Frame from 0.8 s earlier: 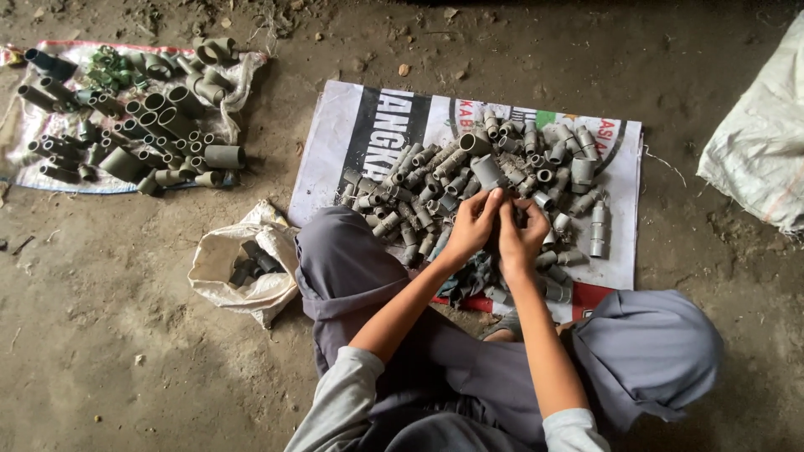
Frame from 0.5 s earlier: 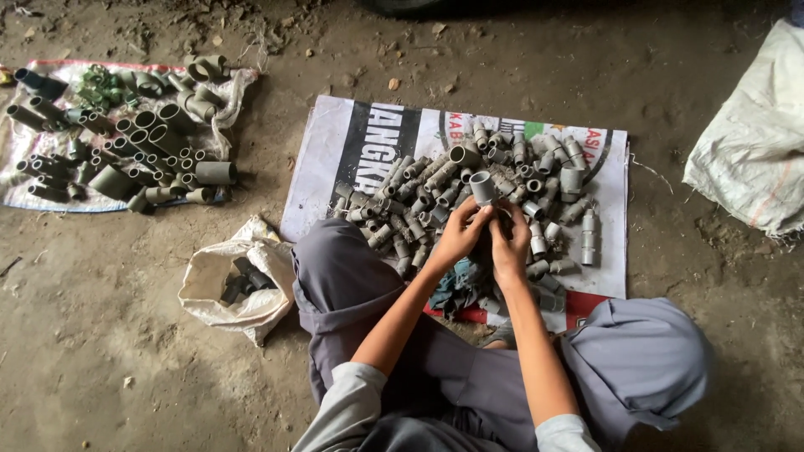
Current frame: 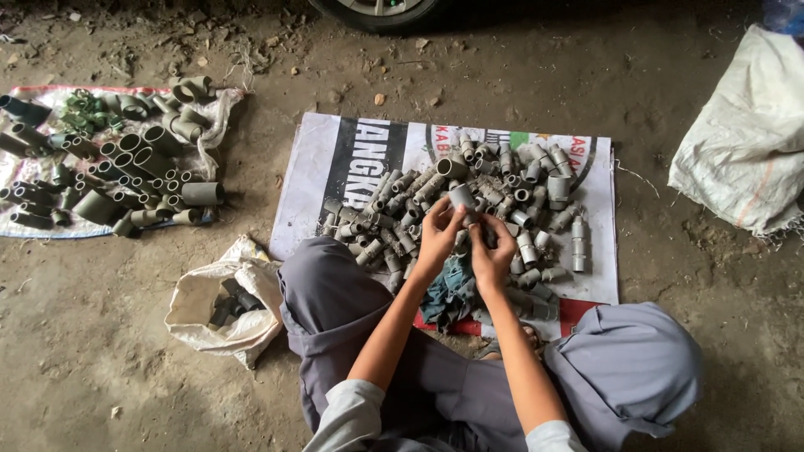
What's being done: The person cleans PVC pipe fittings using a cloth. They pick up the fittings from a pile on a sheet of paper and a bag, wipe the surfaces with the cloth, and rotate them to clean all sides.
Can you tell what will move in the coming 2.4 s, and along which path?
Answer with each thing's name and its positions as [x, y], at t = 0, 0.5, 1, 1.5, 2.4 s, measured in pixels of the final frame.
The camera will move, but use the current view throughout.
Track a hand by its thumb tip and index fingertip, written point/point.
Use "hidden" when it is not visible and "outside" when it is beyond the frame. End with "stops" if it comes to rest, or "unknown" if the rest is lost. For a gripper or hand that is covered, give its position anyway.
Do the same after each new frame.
gray PVC pipe fitting: [462, 201] [454, 197] [458, 203] [470, 204] [467, 220]
left hand: [464, 204]/[461, 190] [461, 199]/[462, 196] [478, 201]/[485, 209] [471, 206]/[483, 208] [458, 232]/[473, 213]
right hand: [475, 224]/[478, 216] [464, 222]/[466, 222] [477, 224]/[481, 224] [477, 225]/[471, 228] [463, 242]/[467, 238]

